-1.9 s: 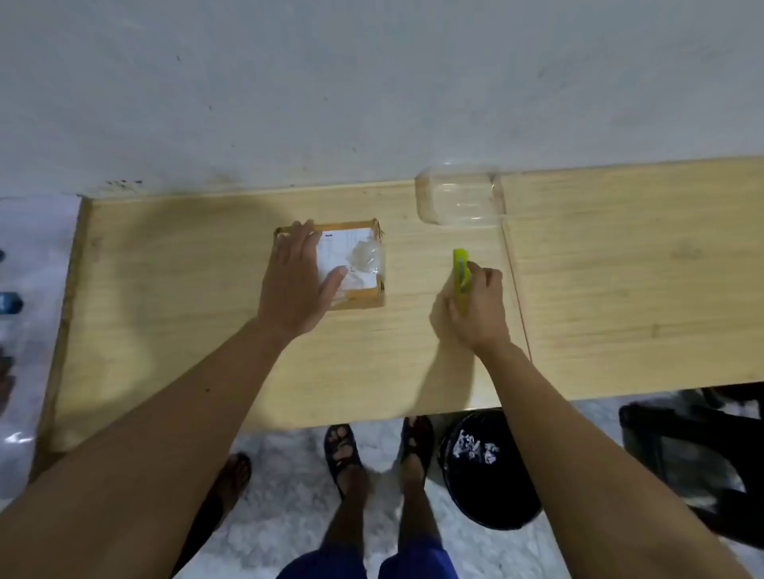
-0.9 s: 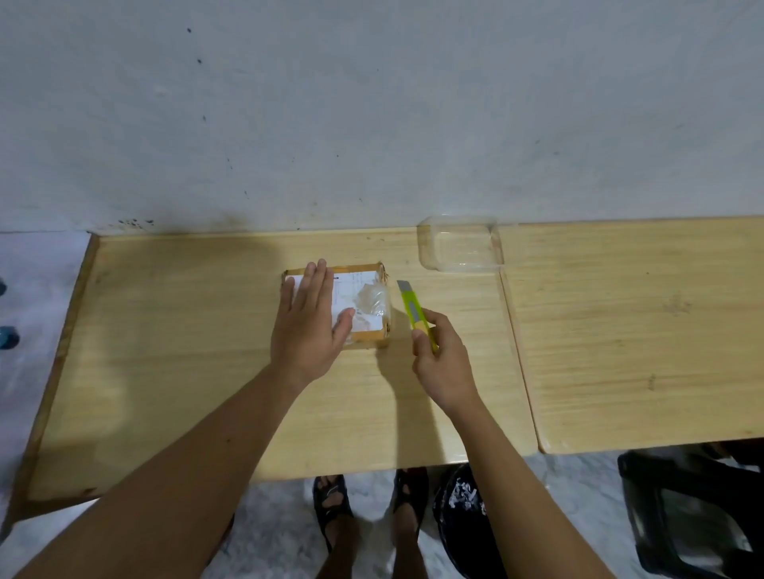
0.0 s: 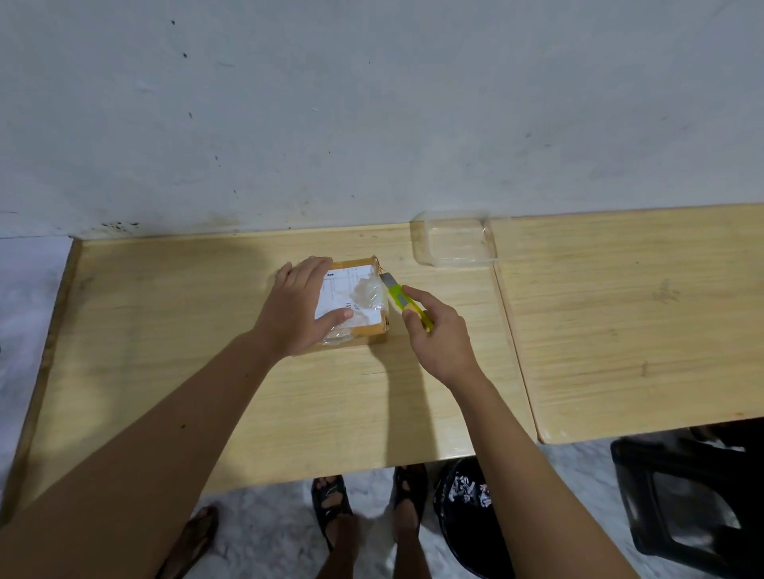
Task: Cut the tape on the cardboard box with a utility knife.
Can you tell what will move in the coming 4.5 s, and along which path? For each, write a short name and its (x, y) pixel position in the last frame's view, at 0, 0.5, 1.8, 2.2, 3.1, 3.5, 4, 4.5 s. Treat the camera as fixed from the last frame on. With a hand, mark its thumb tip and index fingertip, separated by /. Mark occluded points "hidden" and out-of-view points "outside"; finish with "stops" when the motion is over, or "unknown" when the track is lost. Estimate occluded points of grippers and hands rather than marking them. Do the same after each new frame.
yellow-green utility knife: (407, 303) (412, 319) (454, 369) (444, 349) (446, 350) (440, 383) (448, 379) (436, 393)
taped cardboard box: (335, 301) (336, 301) (383, 317) (386, 316) (385, 317) (386, 318) (371, 310) (375, 316)
left hand: (349, 310)/(326, 266) (348, 310)/(325, 264) (384, 313)/(339, 300) (389, 318)/(352, 301) (393, 325)/(373, 258) (394, 325)/(375, 262) (380, 311)/(317, 281) (384, 333)/(416, 281)
right hand: (411, 309)/(403, 287) (418, 327)/(408, 306) (457, 377)/(455, 348) (445, 359)/(445, 332) (448, 360)/(446, 333) (439, 389)/(434, 360) (452, 391)/(450, 360) (435, 403)/(436, 373)

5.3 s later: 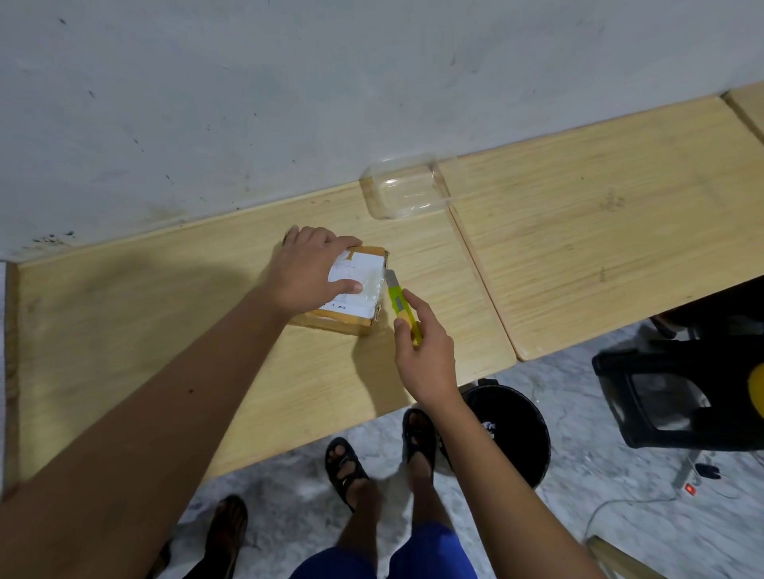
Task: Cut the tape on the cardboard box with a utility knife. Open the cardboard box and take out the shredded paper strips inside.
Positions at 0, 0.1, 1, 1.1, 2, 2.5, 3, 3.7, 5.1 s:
yellow-green utility knife: (403, 307) (403, 304) (417, 341) (432, 335) (440, 296) (482, 236) (504, 233) (502, 239) (502, 239)
taped cardboard box: (337, 286) (336, 287) (334, 285) (333, 286) (334, 286) (350, 265) (359, 250) (356, 250) (250, 265)
left hand: (360, 282)/(355, 241) (362, 282)/(354, 240) (362, 284)/(350, 243) (362, 283)/(351, 242) (362, 280)/(350, 238) (377, 255)/(360, 220) (384, 244)/(365, 210) (365, 266)/(304, 218) (276, 321)/(188, 274)
right hand: (405, 319)/(402, 291) (404, 316)/(402, 288) (420, 349)/(411, 323) (428, 339)/(425, 323) (426, 285)/(433, 258) (473, 236)/(482, 223) (493, 235)/(507, 231) (402, 236)/(401, 205) (308, 273)/(277, 238)

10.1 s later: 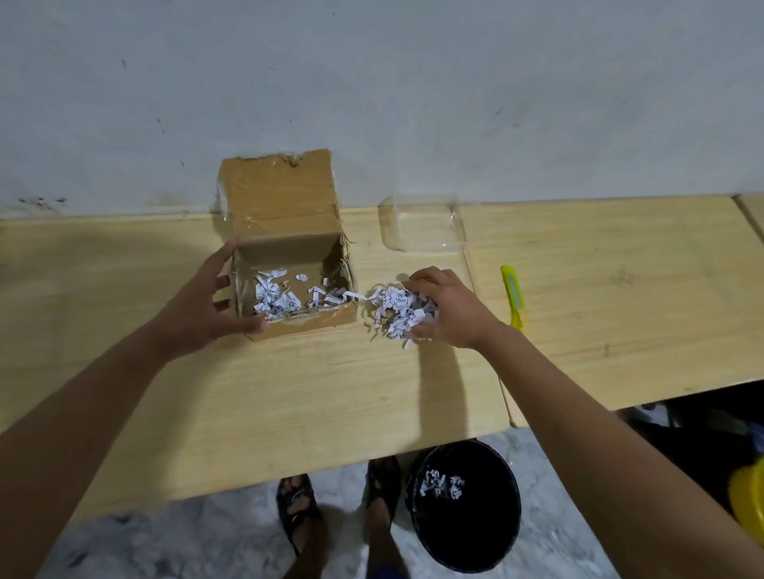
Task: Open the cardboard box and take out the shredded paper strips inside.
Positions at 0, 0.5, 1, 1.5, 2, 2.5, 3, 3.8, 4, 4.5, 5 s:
large bunch of shredded paper: (400, 312) (406, 308) (407, 303) (402, 304) (400, 304) (409, 290) stops
right hand: (410, 337)/(407, 285) (415, 313)/(418, 294) (418, 317)/(420, 279) (412, 299)/(421, 292) (412, 305)/(419, 295) (348, 306)/(340, 287) (310, 281)/(305, 275) (267, 306)/(259, 276) (267, 311)/(254, 277) (267, 307)/(260, 279) (275, 322)/(257, 304)

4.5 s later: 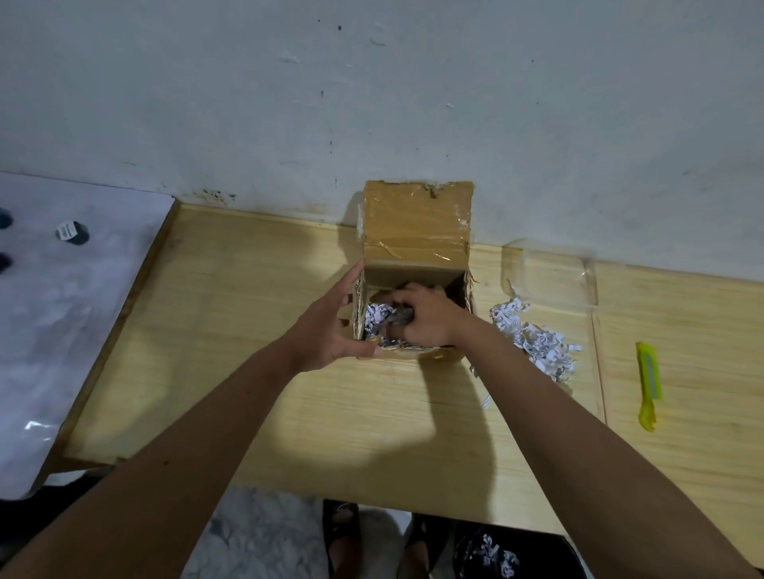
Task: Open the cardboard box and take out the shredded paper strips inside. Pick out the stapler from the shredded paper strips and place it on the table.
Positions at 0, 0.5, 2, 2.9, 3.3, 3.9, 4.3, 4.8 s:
large bunch of shredded paper: (536, 343) (536, 343) (536, 343) (553, 373) (533, 367) (538, 353) (540, 351) (540, 347)
small clump of shredded paper: (380, 319) (379, 324) (559, 347) hidden hidden hidden hidden hidden
left hand: (383, 354)/(366, 262) (379, 354)/(361, 262) (385, 346)/(363, 261) (554, 402)/(551, 321) (517, 394)/(530, 343) (525, 361)/(527, 329) (530, 361)/(526, 338) (527, 361)/(524, 337)
right hand: (379, 328)/(376, 299) (382, 344)/(368, 322) (539, 359)/(543, 343) (586, 365)/(566, 351) (557, 376)/(554, 361) (546, 373)/(549, 352) (572, 372)/(571, 337) (541, 416)/(538, 388)

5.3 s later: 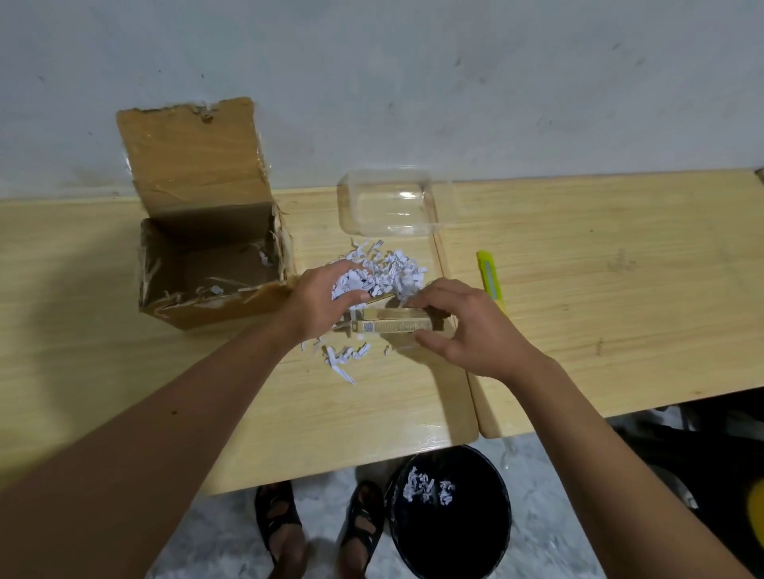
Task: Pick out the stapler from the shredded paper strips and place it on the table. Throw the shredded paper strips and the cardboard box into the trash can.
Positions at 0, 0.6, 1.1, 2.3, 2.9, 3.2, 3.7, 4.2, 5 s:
large bunch of shredded paper: (381, 275) (382, 279) (382, 278) (371, 272) (379, 274) (381, 282) (381, 282) (379, 281) (361, 299)
slim tan carton: (399, 321) (445, 247) stops
teal stapler with slim tan carton: (368, 310) (368, 310) (368, 310) (361, 326) (414, 306) (466, 265) (452, 267) stops
left hand: (364, 293)/(355, 268) (365, 304)/(357, 277) (370, 299)/(363, 276) (356, 303)/(355, 282) (360, 301)/(362, 288) (356, 304)/(361, 287) (360, 301)/(367, 286) (362, 304)/(358, 259) (365, 356)/(343, 272)
right hand: (417, 337)/(411, 307) (460, 263)/(459, 237) (457, 260)/(456, 232) (377, 339)/(371, 310) (436, 316)/(432, 290) (486, 280)/(489, 252) (472, 279)/(476, 254) (418, 310)/(426, 274) (376, 351)/(368, 255)

